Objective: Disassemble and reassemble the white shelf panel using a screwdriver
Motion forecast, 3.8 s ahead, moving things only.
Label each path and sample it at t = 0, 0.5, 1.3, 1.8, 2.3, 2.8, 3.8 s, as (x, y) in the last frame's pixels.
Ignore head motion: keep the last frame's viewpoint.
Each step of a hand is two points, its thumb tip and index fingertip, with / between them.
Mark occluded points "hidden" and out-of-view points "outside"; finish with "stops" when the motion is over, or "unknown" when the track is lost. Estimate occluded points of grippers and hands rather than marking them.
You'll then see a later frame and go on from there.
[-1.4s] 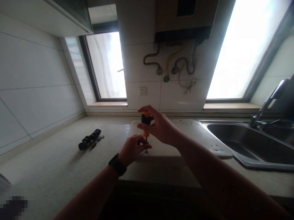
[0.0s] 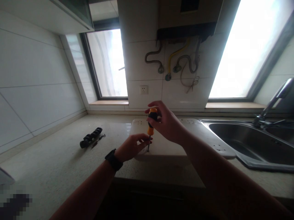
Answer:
left hand: (151, 143)/(153, 140) (152, 144)/(149, 144) (153, 147)/(152, 145) (155, 147)/(146, 146) (150, 147)/(152, 146) (152, 147)/(146, 147) (154, 145)/(146, 145)
right hand: (148, 120)/(149, 108) (144, 122)/(145, 110) (149, 125)/(144, 110) (142, 126)/(139, 108) (143, 126)/(139, 110) (140, 126)/(140, 110) (140, 124)/(143, 111)

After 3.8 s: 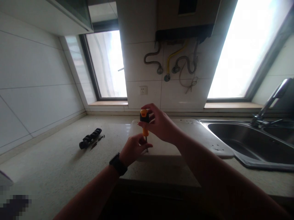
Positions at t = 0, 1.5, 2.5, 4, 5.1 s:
orange and black screwdriver: (145, 128) (169, 132) (168, 143) (166, 145) (166, 149)
white plastic shelf panel: (179, 139) (179, 139) (173, 136) (175, 137) (188, 140)
left hand: (153, 145)/(145, 145) (127, 135)/(127, 132) (142, 157)/(143, 151) (127, 143)/(134, 143) (151, 151)/(149, 151)
right hand: (139, 124)/(142, 111) (170, 108)/(170, 107) (163, 123)/(162, 124) (163, 125)/(163, 128) (162, 128)/(162, 130)

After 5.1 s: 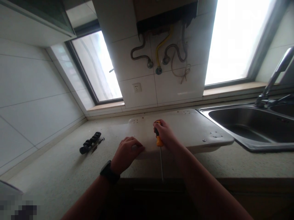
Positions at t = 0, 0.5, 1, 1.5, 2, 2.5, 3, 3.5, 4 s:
small dark screw: (143, 147) (142, 147) (138, 143) (105, 142) (94, 151) (93, 152) hidden hidden hidden
left hand: (144, 147)/(142, 148) (143, 146)/(141, 146) (139, 139)/(138, 140) (103, 143)/(102, 141) (96, 153)/(93, 152) (96, 151)/(91, 153) (109, 146)/(109, 147) (113, 146)/(113, 152) (115, 143)/(117, 144)

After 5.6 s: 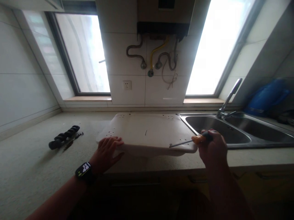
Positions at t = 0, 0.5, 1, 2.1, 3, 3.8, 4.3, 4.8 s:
orange and black screwdriver: hidden (186, 159) (168, 154) (141, 128) (145, 125) stops
white plastic shelf panel: (147, 133) (141, 135) (138, 135) stops
left hand: (122, 152)/(122, 144) (112, 146)/(113, 140) (129, 162)/(135, 149) (131, 163)/(136, 151) (150, 144)/(143, 144) (147, 143)/(148, 139) (150, 140)/(142, 140) (148, 140)/(151, 139)

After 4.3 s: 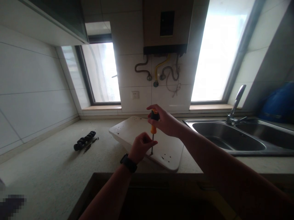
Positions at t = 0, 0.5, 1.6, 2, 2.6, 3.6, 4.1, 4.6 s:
left hand: (157, 142)/(150, 142) (155, 142)/(157, 142) (157, 145)/(152, 146) (159, 146)/(151, 143) (156, 147)/(153, 146) (157, 146)/(152, 144) (157, 144)/(158, 142) (158, 145)/(153, 144)
right hand: (148, 121)/(147, 110) (151, 123)/(146, 111) (148, 124)/(147, 112) (147, 124)/(146, 113) (153, 124)/(146, 110) (152, 122)/(150, 112) (152, 119)/(152, 113) (153, 119)/(153, 112)

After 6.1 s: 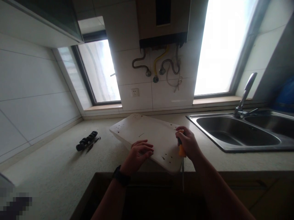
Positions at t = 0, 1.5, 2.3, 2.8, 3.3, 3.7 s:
orange and black screwdriver: (182, 153) (181, 158) stops
small dark screw: (152, 152) (84, 149) (89, 152) (89, 150) hidden hidden
left hand: (152, 153)/(154, 151) (85, 144)/(85, 145) (89, 152)/(88, 151) (89, 152)/(88, 152) (90, 150)/(87, 153) (94, 145)/(93, 149)
right hand: (176, 133)/(176, 131) (175, 141)/(175, 140) stops

